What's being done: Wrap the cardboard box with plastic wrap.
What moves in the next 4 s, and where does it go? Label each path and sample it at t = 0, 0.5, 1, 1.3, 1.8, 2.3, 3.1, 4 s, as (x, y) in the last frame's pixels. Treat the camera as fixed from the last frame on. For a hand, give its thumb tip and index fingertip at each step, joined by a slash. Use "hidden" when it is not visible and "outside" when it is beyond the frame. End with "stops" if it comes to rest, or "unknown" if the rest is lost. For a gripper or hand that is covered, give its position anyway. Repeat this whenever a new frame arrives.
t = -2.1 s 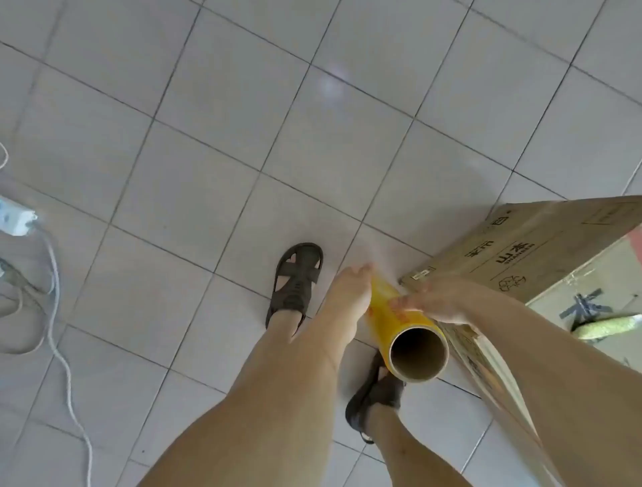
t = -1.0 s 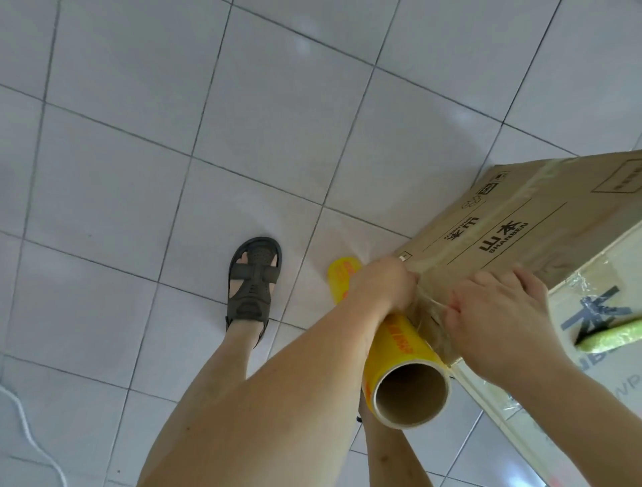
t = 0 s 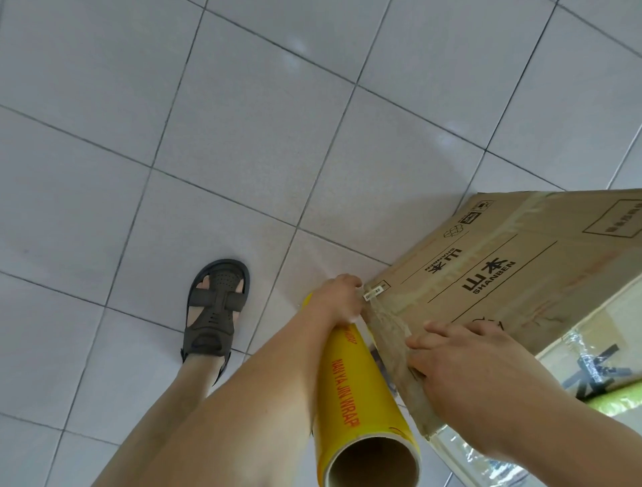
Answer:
yellow roll of plastic wrap: (351, 392) (346, 388) (350, 383) (356, 384) (355, 402) (368, 408) (389, 452) outside
left hand: (349, 300)/(355, 278) (351, 283)/(349, 281) (347, 291)/(347, 292) (360, 275)/(369, 283) (371, 294)/(365, 295) (387, 307)/(373, 292) (452, 344)/(414, 369) (512, 465)/(456, 469)
right hand: (427, 375)/(395, 347) (422, 367)/(399, 355) (440, 409)/(430, 412) (437, 383)/(436, 413) (378, 359)/(374, 320) (399, 379)/(382, 339) outside/(427, 476) outside

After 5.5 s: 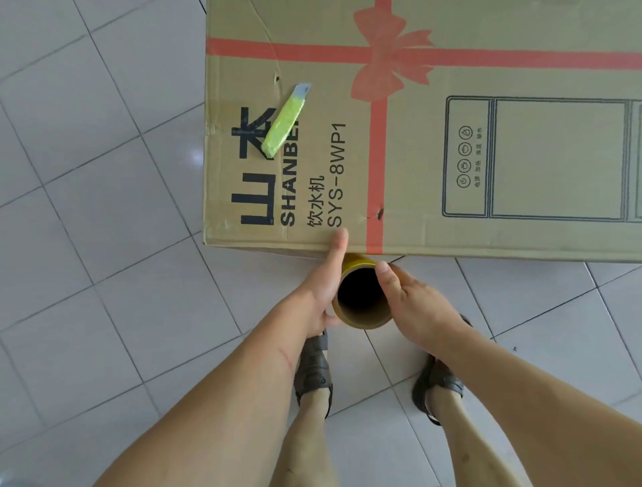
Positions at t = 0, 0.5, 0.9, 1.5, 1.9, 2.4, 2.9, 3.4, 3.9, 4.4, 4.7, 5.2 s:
yellow roll of plastic wrap: (361, 287) (404, 295) (430, 291) (477, 299) (500, 301) (547, 296) (573, 298) (587, 304) (596, 301) (626, 300) (640, 295) outside
left hand: (344, 218)/(356, 260) (391, 233)/(396, 269) (406, 228)/(431, 267) (475, 238)/(463, 283) (468, 236)/(488, 286) (522, 239)/(529, 283) (550, 239)/(545, 281) (572, 241)/(560, 287) (571, 243)/(579, 286) (603, 241)/(598, 281) (607, 235)/(603, 275) (639, 232)/(629, 266)
right hand: (381, 259)/(378, 278) (419, 264)/(417, 285) (451, 260)/(439, 279) (508, 264)/(488, 282) (536, 273)/(515, 294) (584, 265)/(555, 284) (610, 275)/(583, 300) (631, 284)/(600, 300) (638, 272)/(597, 289) outside/(625, 285) outside/(638, 283) outside

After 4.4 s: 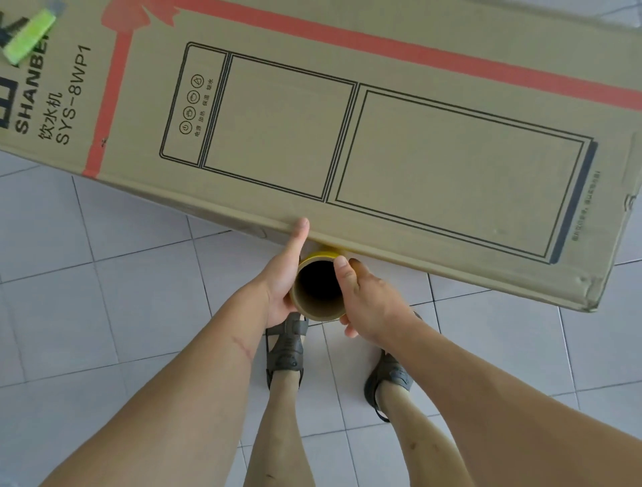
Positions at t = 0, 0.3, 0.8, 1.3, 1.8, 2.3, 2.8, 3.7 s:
yellow roll of plastic wrap: (322, 281) (341, 282) (364, 286) (385, 294) (410, 299) (434, 312) (461, 314) (539, 335)
left hand: (308, 218)/(334, 266) (319, 215)/(344, 262) (338, 216)/(369, 260) (370, 242)/(376, 266) (402, 249)/(395, 272) (434, 257)/(419, 281) (459, 264)/(463, 296) (562, 289)/(515, 302)
right hand: (335, 261)/(337, 271) (354, 254)/(353, 272) (377, 256)/(383, 270) (403, 261)/(399, 270) (430, 271)/(421, 290) (464, 282)/(446, 304) (496, 287)/(471, 314) (570, 311)/(542, 338)

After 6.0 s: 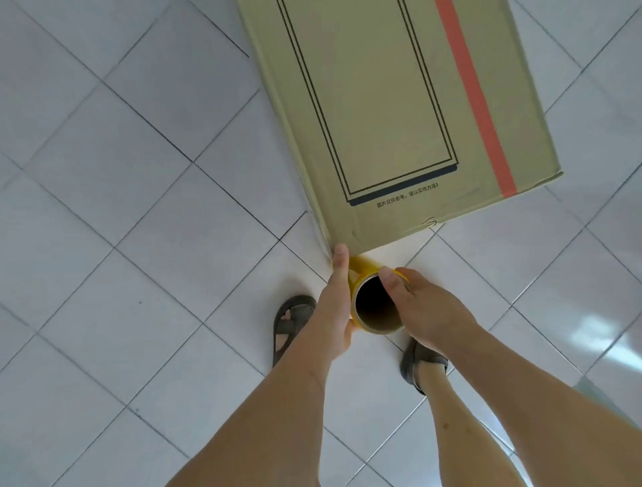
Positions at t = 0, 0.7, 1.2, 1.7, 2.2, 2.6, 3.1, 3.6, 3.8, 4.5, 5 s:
yellow roll of plastic wrap: (372, 290) (381, 279) (384, 277) (386, 272) (396, 285) (411, 275) (431, 267) (455, 261) (464, 252) (507, 239) (535, 219)
left hand: (346, 240)/(366, 268) (305, 237)/(312, 247) (320, 227)/(355, 230) (321, 215)/(351, 224) (361, 251)/(373, 255) (402, 218)/(387, 245) (420, 210)/(403, 242) (457, 198)/(418, 234) (454, 195)/(446, 231) (513, 176)/(464, 225) (510, 178)/(506, 209)
right hand: (379, 269)/(387, 273) (393, 241)/(405, 267) (396, 239)/(403, 262) (404, 239)/(404, 262) (403, 251)/(396, 260) (421, 237)/(408, 239) (445, 228)/(435, 232) (474, 218)/(451, 241) (485, 213)/(461, 236) (534, 207)/(506, 215) (569, 180)/(533, 199)

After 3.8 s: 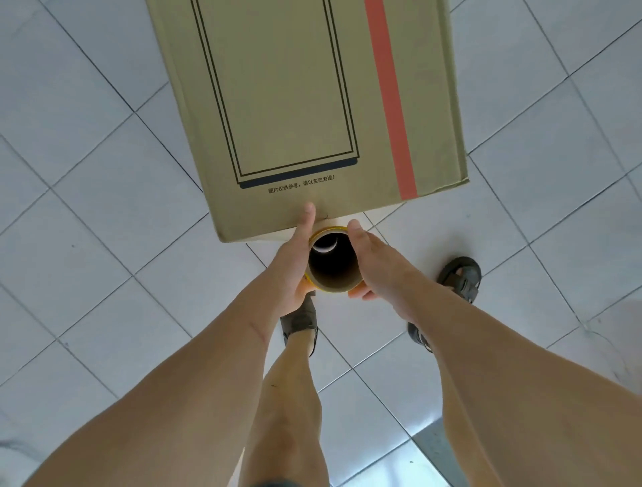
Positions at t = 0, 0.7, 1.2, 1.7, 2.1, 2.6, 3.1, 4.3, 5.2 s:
yellow roll of plastic wrap: (334, 256) (383, 251) (418, 235) (446, 230) (457, 228) (474, 225) (500, 212) (540, 160) (528, 128)
left hand: (319, 197)/(339, 230) (375, 189)/(364, 228) (395, 189)/(404, 219) (433, 171)/(417, 212) (431, 176)/(434, 211) (453, 157)/(446, 201) (459, 160)/(470, 192) (465, 159)/(488, 155) (481, 169)/(453, 158)
right hand: (353, 221)/(340, 240) (406, 224)/(398, 225) (450, 202)/(427, 214) (476, 190)/(448, 203) (489, 184)/(458, 200) (497, 184)/(470, 210) (514, 167)/(492, 190) (533, 131)/(508, 138) (512, 98)/(498, 109)

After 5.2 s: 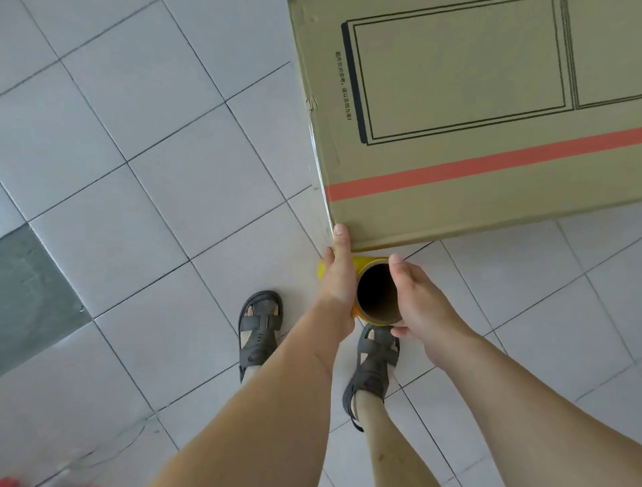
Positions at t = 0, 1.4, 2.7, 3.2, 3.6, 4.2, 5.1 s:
yellow roll of plastic wrap: (369, 284) (376, 282) (419, 294) (437, 281) (455, 279) (485, 275) (536, 273)
left hand: (338, 220)/(348, 244) (318, 210)/(348, 223) (387, 238)/(425, 282) (408, 224)/(440, 273) (435, 217)/(454, 270) (476, 212)/(455, 261) (509, 214)/(521, 261)
right hand: (399, 251)/(389, 259) (393, 253)/(388, 256) (431, 260)/(424, 258) (457, 247)/(445, 253) (476, 240)/(454, 257) (513, 237)/(489, 246) (565, 233)/(539, 234)

